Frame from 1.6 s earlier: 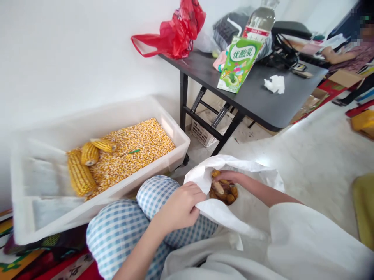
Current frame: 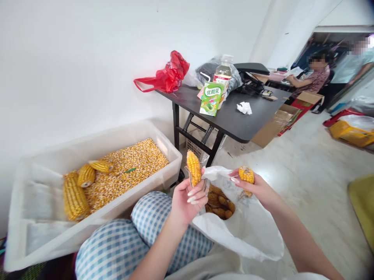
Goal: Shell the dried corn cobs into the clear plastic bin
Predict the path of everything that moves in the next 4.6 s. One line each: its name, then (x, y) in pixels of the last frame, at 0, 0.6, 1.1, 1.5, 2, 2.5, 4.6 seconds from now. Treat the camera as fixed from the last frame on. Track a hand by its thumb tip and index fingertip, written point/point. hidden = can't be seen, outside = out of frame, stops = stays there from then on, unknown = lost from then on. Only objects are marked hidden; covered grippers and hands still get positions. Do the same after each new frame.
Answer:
slim, partly bare corn cob: (193, 168) (181, 157) (187, 154) (121, 163) outside hidden hidden
short plump yellow corn cob: (247, 180) (232, 156) (208, 149) (133, 156) outside hidden hidden
left hand: (194, 181)/(203, 168) (181, 168)/(192, 159) (179, 160)/(188, 166) (145, 177)/(144, 171) outside unknown
right hand: (236, 179)/(233, 175) (224, 152)/(217, 152) (203, 138)/(187, 140) (114, 164)/(111, 164) outside unknown

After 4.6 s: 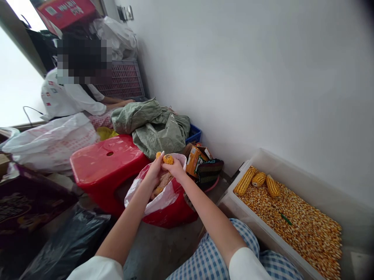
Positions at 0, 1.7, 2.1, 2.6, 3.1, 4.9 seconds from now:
slim, partly bare corn cob: hidden (177, 160) (173, 159) (155, 153) (180, 190) hidden
short plump yellow corn cob: (169, 160) (188, 160) (185, 157) (177, 153) (181, 151) (181, 160)
right hand: (162, 163)/(164, 159) (182, 156)/(183, 156) (177, 154)/(179, 153) (169, 149)/(171, 151) (173, 145)/(176, 149) (173, 156)/(177, 157)

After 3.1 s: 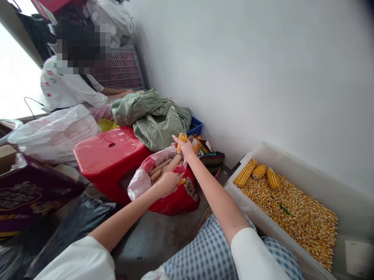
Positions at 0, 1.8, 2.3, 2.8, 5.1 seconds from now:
slim, partly bare corn cob: (181, 181) hidden (179, 182) hidden (251, 182)
short plump yellow corn cob: (182, 142) (181, 151) (186, 150) (188, 149) (167, 149)
right hand: (173, 136)/(176, 140) (174, 147)/(177, 149) (177, 147)/(180, 148) (180, 146)/(183, 148) (166, 157)/(165, 152)

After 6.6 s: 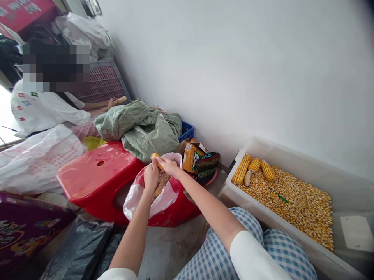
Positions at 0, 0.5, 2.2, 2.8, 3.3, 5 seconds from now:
short plump yellow corn cob: (158, 161) (168, 162) (266, 167) (295, 160) (308, 160) (282, 153)
red and white bag of bare cobs: (158, 194) (158, 194) (170, 193) (218, 171) stops
left hand: (156, 159)/(160, 169) (158, 157)/(158, 167) (185, 183)/(180, 187) (299, 147)/(299, 149) (315, 147)/(313, 148) (283, 141)/(288, 147)
right hand: (156, 158)/(154, 163) (170, 157)/(165, 163) (275, 163)/(266, 167) (308, 157)/(295, 151) (315, 158)/(313, 153) (290, 183)/(287, 180)

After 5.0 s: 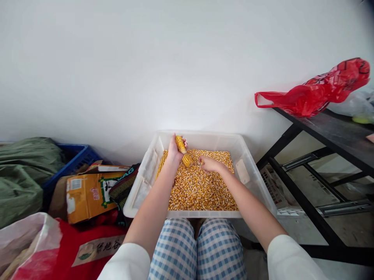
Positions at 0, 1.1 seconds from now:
left hand: (176, 133)/(182, 137) (187, 132)/(193, 135)
right hand: (200, 167)/(198, 165) (208, 139)/(206, 143)

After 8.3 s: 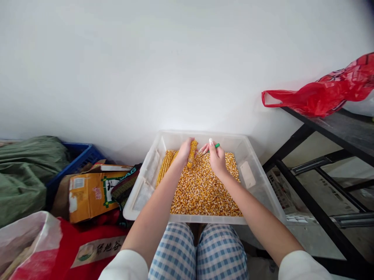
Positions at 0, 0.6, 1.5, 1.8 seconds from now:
small green shelling tool: (216, 145) (201, 151) hidden hidden
right hand: (212, 142)/(206, 150) (195, 149)/(195, 156) (198, 147)/(197, 154) (199, 147)/(195, 154)

